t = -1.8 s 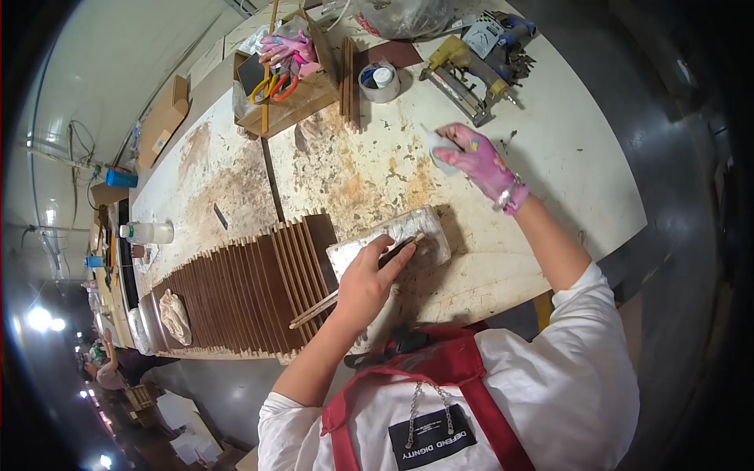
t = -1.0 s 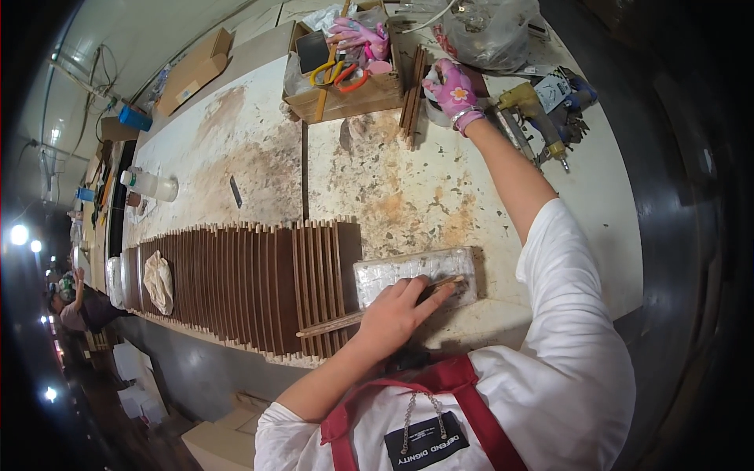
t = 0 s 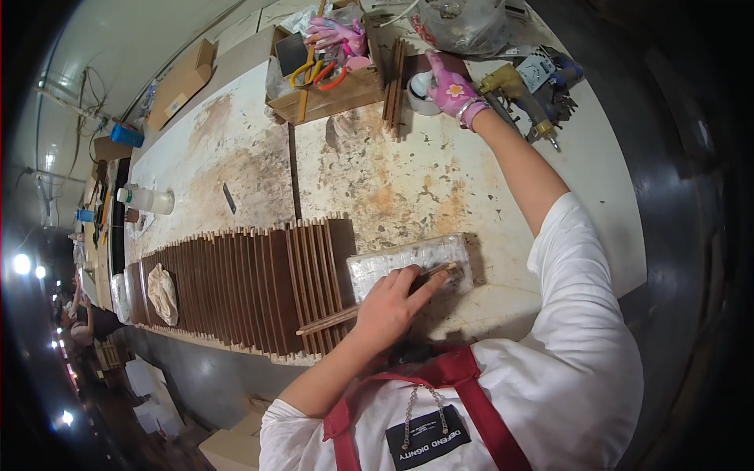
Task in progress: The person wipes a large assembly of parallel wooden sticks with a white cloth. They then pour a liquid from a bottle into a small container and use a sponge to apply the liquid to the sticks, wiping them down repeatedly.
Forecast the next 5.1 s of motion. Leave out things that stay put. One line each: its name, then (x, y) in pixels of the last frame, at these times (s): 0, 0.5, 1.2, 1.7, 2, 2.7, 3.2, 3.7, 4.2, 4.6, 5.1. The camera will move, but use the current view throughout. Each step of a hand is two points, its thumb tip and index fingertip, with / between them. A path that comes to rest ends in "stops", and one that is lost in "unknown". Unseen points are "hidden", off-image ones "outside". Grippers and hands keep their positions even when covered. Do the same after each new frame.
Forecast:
brown wooden slat with dowel ends: (377, 303) (377, 302) (379, 302) (377, 299) (377, 296) (375, 277) (336, 327) (219, 387) (186, 369) (143, 347) (140, 296)
left hand: (411, 299)/(444, 272) (415, 298)/(442, 271) (417, 298)/(445, 272) (404, 288)/(441, 265) (403, 283)/(439, 263) (398, 248)/(401, 223) (319, 299)/(307, 260) (189, 370)/(181, 355) (207, 396)/(203, 385) (154, 368)/(153, 363) (143, 318)/(141, 314)
right hand: (427, 85)/(426, 46) (431, 80)/(435, 79) (431, 97)/(405, 85) (481, 187)/(467, 174) (500, 240)/(495, 228) (502, 235)/(497, 224) (499, 226)/(491, 201) (210, 397)/(208, 375) (175, 373)/(181, 368) (131, 292)/(135, 285) (143, 247)/(149, 239)

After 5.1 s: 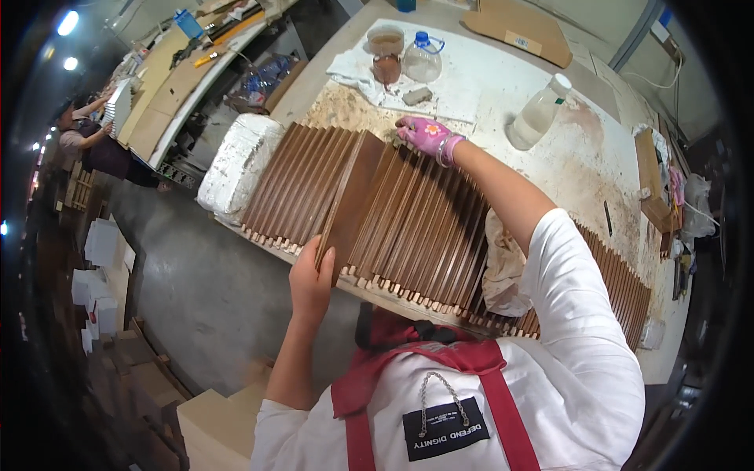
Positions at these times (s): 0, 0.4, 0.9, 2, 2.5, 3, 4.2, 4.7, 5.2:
brown wooden slat with dowel ends: (349, 206) (357, 196) (369, 196) (364, 213) hidden hidden hidden hidden hidden
stained white cloth: (504, 266) (504, 266) (504, 266) (504, 266) (506, 254) (431, 216) (463, 187) (496, 157) (429, 188)
left hand: (330, 251)/(319, 237) (338, 243)/(327, 230) (353, 236)/(343, 222) (362, 280)/(337, 247) (455, 325)/(469, 310) (471, 323)/(492, 292) (434, 245)/(451, 227) (434, 245)/(452, 228) (428, 282)/(457, 257)
right hand: (397, 131)/(400, 127) (396, 139)/(397, 141) (402, 137)/(400, 141) (448, 135)/(441, 109) (494, 277)/(504, 240) (444, 230)/(427, 204) (468, 204)/(470, 198) (500, 157)/(489, 146) (425, 213)/(422, 195)

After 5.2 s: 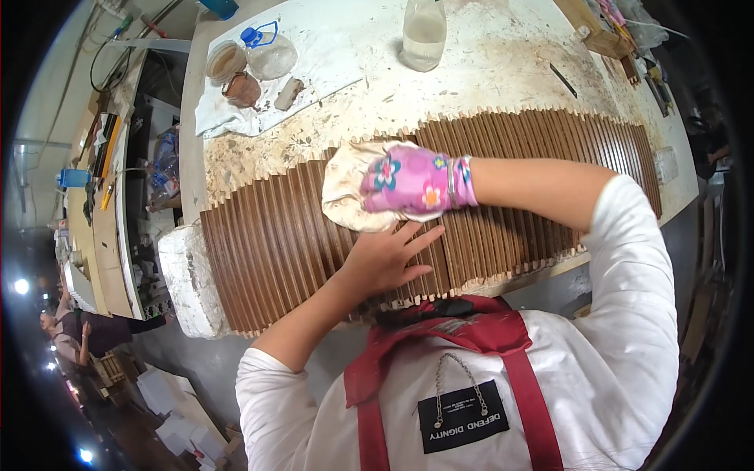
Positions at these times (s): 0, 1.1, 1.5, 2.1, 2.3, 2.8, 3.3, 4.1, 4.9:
stained white cloth: (363, 186) (425, 282) (407, 314) (443, 103) (491, 177) (493, 106) (526, 134) (541, 114) (526, 94)
left hand: (424, 272)/(437, 231) (415, 183)/(422, 150) (405, 178)/(418, 150) (418, 98)/(397, 84) (483, 224)/(482, 176) (487, 127)/(485, 101) (512, 141)/(522, 120) (533, 135)/(544, 115) (526, 88)/(515, 75)
right hand: (375, 217)/(361, 200) (438, 308)/(427, 296) (416, 331)/(399, 317) (497, 266)/(496, 225) (447, 288)/(430, 259) (441, 296)/(423, 260) (456, 294)/(440, 253) (464, 282)/(451, 241) (543, 245)/(556, 198)

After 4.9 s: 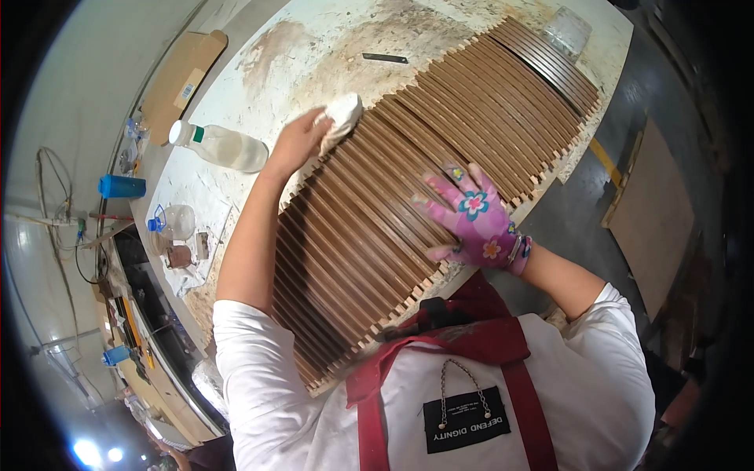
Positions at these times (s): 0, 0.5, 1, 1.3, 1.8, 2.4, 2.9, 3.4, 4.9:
stained white cloth: (337, 121) (317, 94) (309, 260) (372, 277) (365, 313) (496, 285) (428, 120) (462, 121) (487, 94)
left hand: (331, 119)/(325, 109) (318, 105)/(313, 93) (304, 275)/(292, 255) (411, 303)/(402, 278) (389, 339)/(384, 315) (487, 275)/(476, 261) (407, 142)/(393, 109) (400, 133)/(392, 107) (497, 119)/(491, 99)
right hand: (428, 256)/(417, 200) (420, 266)/(404, 218) (331, 192)/(305, 176) (319, 250)/(288, 237) (320, 243)/(290, 230) (498, 293)/(440, 252) (428, 154)/(406, 122) (454, 158)/(432, 134) (485, 223)/(471, 177)

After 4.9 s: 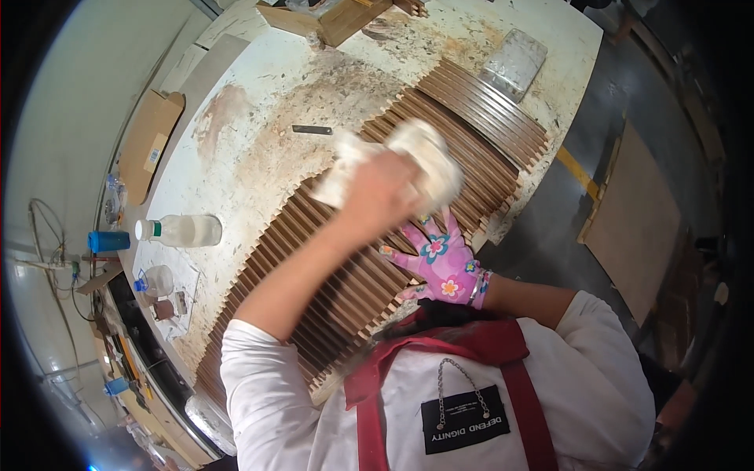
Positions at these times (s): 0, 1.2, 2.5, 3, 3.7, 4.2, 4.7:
stained white cloth: (401, 167) (474, 151) (555, 200) (482, 74) (545, 121) (516, 128) (553, 161)
left hand: (411, 194)/(407, 171) (449, 125)/(455, 120) (467, 130)/(462, 104) (483, 76)/(477, 73) (539, 103)/(529, 101) (474, 92)/(456, 69) (465, 84)/(441, 65)
right hand: (403, 296)/(389, 252) (478, 156)/(484, 112) (553, 190)/(529, 155) (491, 141)/(509, 108) (554, 115)/(545, 93) (522, 151)/(516, 132) (548, 159)/(546, 144)

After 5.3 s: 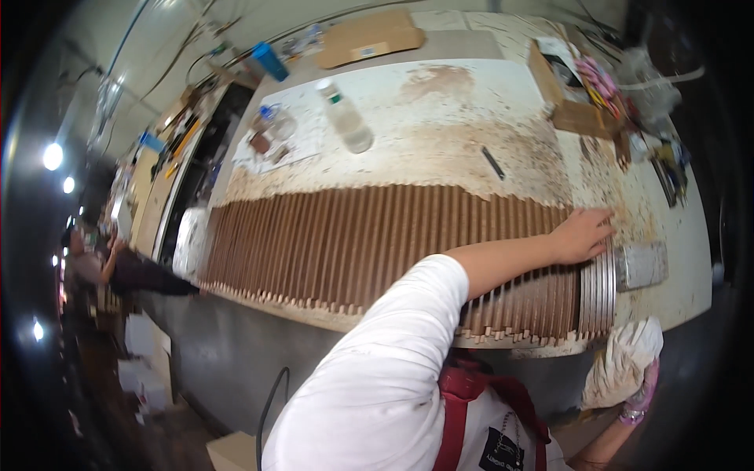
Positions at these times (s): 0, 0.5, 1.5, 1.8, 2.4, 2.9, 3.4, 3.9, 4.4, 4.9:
stained white cloth: (622, 363) (509, 141) (414, 140) stops
clear bottle with white cap: (346, 119) (346, 119) (346, 119) (348, 119) (337, 163) (337, 138) (338, 138) (342, 134) stops
thin dark metal blade: (492, 162) (492, 162) (492, 162) (492, 162) (492, 162) (492, 162) (492, 161) (495, 156) (371, 79) (324, 93)
left hand: (599, 251)/(609, 230) (328, 269)/(334, 261) (294, 160)/(298, 151) (353, 103)/(346, 86) (338, 162)/(336, 138) (330, 123)/(327, 107) (329, 117)/(323, 105) (335, 115)/(327, 101) (337, 116)/(330, 100) (342, 118)/(337, 101)
right hand: (649, 357)/(643, 337) (558, 128)/(544, 116) (446, 141)/(477, 127) (421, 201)/(439, 183) (404, 237)/(421, 217) (500, 184)/(504, 187) (499, 169)/(502, 172) (504, 171)/(507, 167) (385, 82)/(390, 82) (340, 85)/(338, 89)

